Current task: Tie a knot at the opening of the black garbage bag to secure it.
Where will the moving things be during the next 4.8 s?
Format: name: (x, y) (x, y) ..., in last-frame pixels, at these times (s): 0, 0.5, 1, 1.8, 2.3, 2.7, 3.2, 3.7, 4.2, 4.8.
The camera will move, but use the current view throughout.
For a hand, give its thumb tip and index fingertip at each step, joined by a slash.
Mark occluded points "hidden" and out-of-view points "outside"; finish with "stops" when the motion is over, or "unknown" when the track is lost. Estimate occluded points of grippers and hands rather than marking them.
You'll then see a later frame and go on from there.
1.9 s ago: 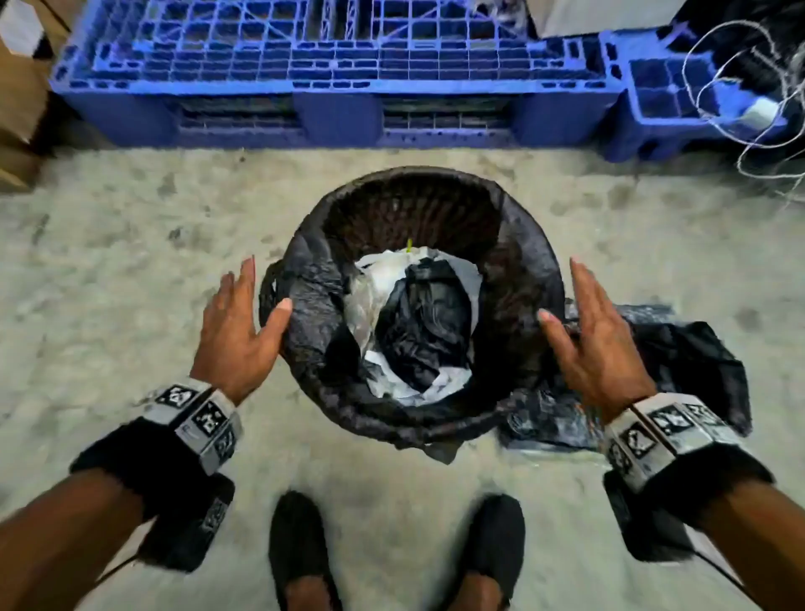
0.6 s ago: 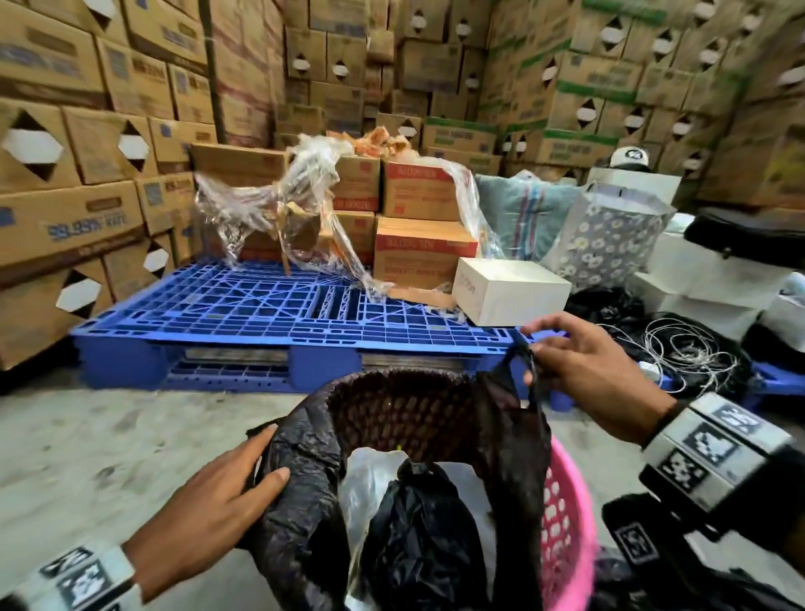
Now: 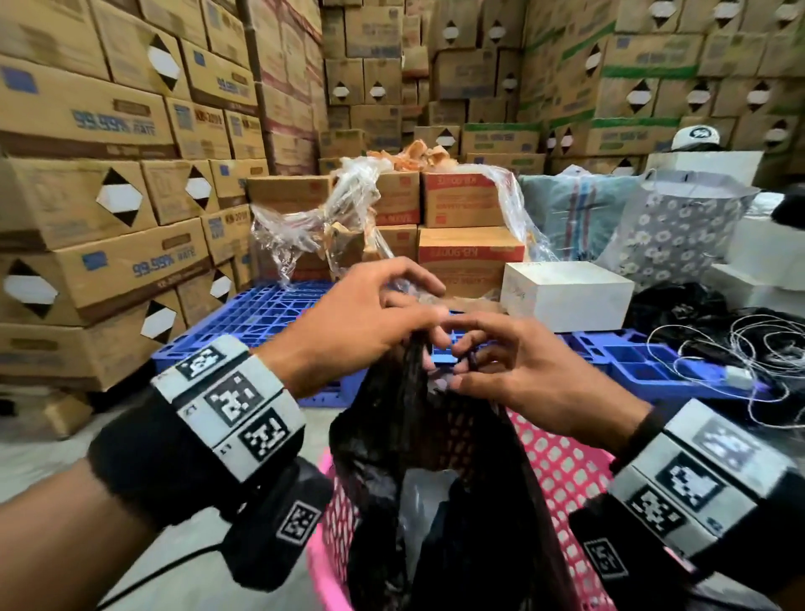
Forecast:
filled black garbage bag: (434, 504) (449, 495) (433, 504) (432, 523) (453, 503) (444, 507) (435, 518) (436, 522) (443, 541) (468, 551)
left hand: (439, 311)/(440, 298) (444, 347)/(476, 304) (404, 371)/(404, 376) (394, 372)/(370, 406) (472, 355)/(465, 391) (458, 369)/(441, 395) (448, 405)/(426, 431) (436, 395)/(436, 414) (438, 399)/(453, 402) (421, 405)/(426, 392)
right hand: (448, 380)/(427, 330) (461, 369)/(451, 373) (494, 349)/(463, 362) (499, 417)/(485, 406) (472, 351)/(473, 348) (445, 385)/(446, 386) (467, 408)/(460, 414) (463, 410)/(462, 390) (484, 407)/(477, 414) (586, 459)/(577, 463)

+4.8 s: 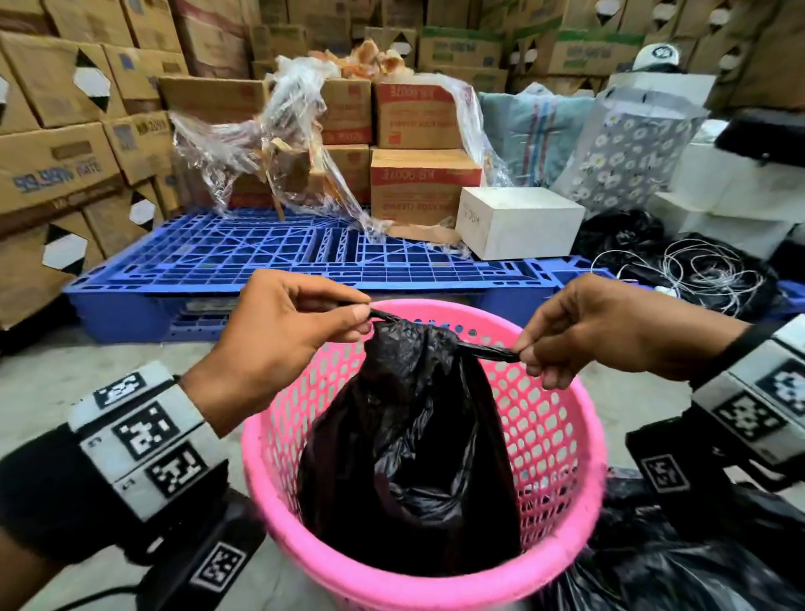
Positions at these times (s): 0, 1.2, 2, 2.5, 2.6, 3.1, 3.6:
filled black garbage bag: (413, 454) (407, 475) (404, 468) (403, 463) (403, 471) stops
left hand: (364, 315)/(370, 301) (357, 327)/(358, 331) (412, 339)/(435, 357) (397, 346)/(403, 366) (400, 356)/(382, 385) (402, 372)/(407, 350) (384, 355)/(384, 375)
right hand: (532, 362)/(523, 366) (486, 306)/(472, 310) (419, 298)/(404, 298) (412, 378)/(384, 360) (401, 385)/(398, 383) (406, 371)/(408, 379) (395, 367)/(404, 356)

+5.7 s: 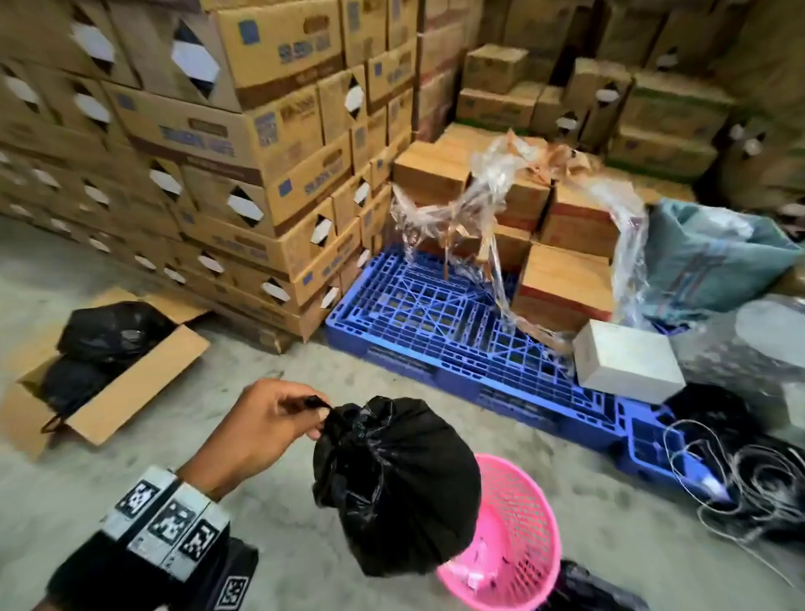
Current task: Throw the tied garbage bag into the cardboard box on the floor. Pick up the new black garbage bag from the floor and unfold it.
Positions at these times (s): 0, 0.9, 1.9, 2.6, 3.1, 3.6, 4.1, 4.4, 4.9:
empty black garbage bag: (591, 592) (591, 592) (591, 592) (591, 592) (591, 592) (591, 592) (591, 592) outside outside

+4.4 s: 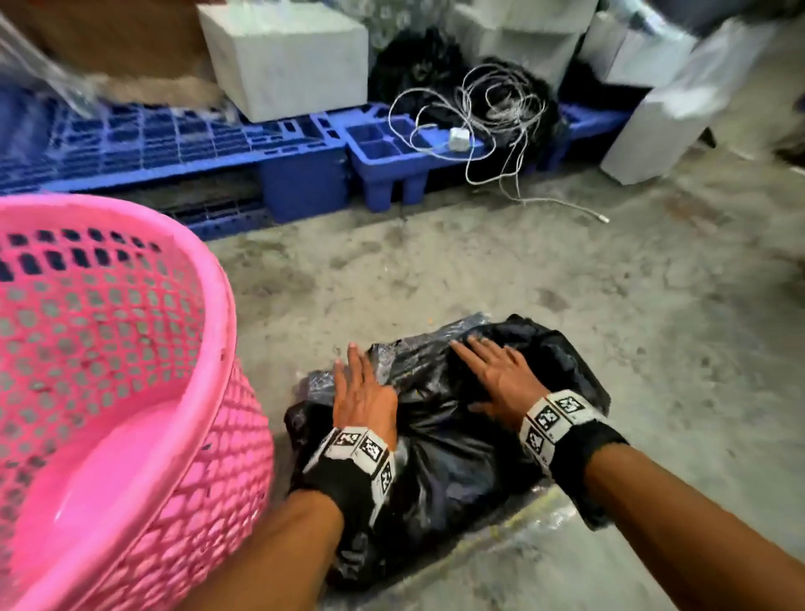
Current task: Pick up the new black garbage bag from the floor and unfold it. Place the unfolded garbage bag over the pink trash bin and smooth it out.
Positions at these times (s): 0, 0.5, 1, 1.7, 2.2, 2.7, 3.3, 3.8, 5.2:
empty black garbage bag: (447, 441) (484, 354) hidden hidden outside outside outside outside outside
left hand: (383, 412)/(384, 369) (507, 227)/(491, 221) unknown
right hand: (474, 402)/(456, 342) (492, 196)/(474, 191) unknown

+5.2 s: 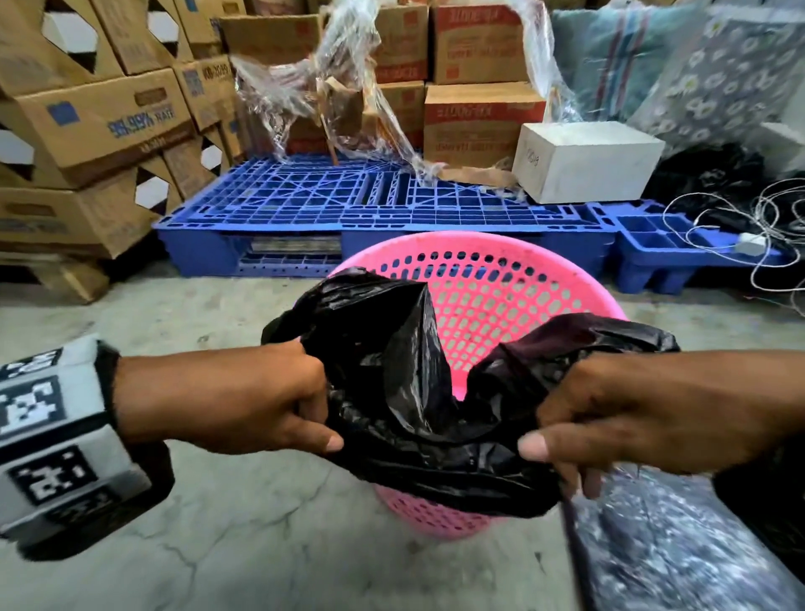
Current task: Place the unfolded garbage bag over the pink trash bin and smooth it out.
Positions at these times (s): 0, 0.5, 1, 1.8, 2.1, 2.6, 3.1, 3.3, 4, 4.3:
empty black garbage bag: (434, 409) (441, 421) (456, 394) (461, 354) (468, 341) (443, 358) (424, 344) (433, 336) (431, 273) (464, 267)
pink plastic trash bin: (465, 372) (465, 372) (465, 372) (465, 372) (469, 350) (454, 372) (433, 365) (436, 361) (453, 332) (455, 338)
left hand: (354, 439)/(291, 412) (334, 364)/(323, 368) (320, 331)/(322, 306) (335, 331)/(351, 271) (354, 295)/(349, 286) (326, 308)/(327, 273) (379, 451)/(400, 401) (366, 429)/(352, 404) (394, 362)/(380, 344) (345, 297)/(385, 272)
right hand: (511, 440)/(564, 477) (580, 472)/(583, 392) (625, 390)/(602, 351) (564, 298)/(553, 271) (589, 312)/(570, 304) (586, 342)/(579, 348) (563, 323)/(541, 287) (571, 324)/(554, 320) (553, 343)/(529, 322) (529, 346)/(499, 310)

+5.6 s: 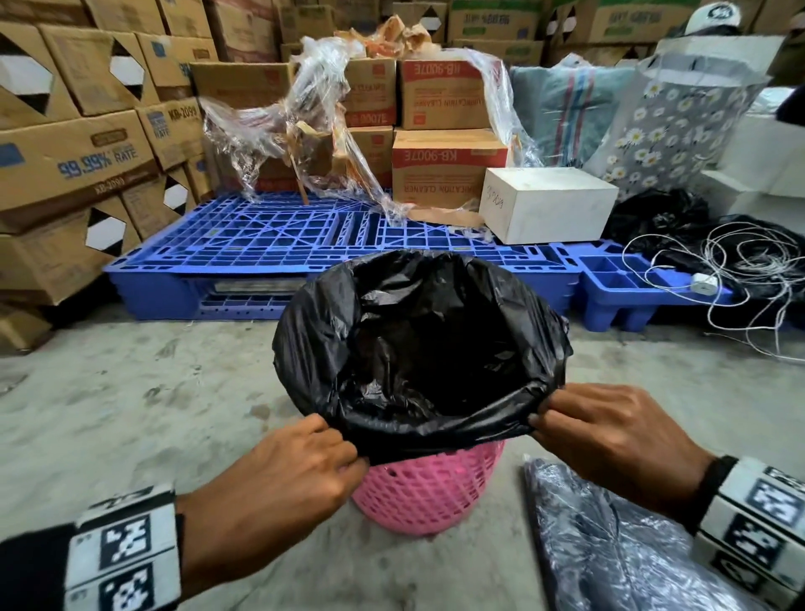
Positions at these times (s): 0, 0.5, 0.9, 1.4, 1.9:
empty black garbage bag: (421, 353) (422, 350) (420, 436) (414, 442) (445, 420)
pink plastic trash bin: (421, 409) (418, 407) (417, 461) (421, 445) (421, 445)
left hand: (331, 483)/(341, 490) (341, 448)/(359, 391) (320, 596)/(314, 534) (327, 403)/(345, 344) (320, 394)/(316, 430)
right hand: (541, 416)/(553, 431) (506, 438)/(502, 376) (551, 589)/(560, 524) (417, 486)/(356, 415) (373, 472)/(358, 448)

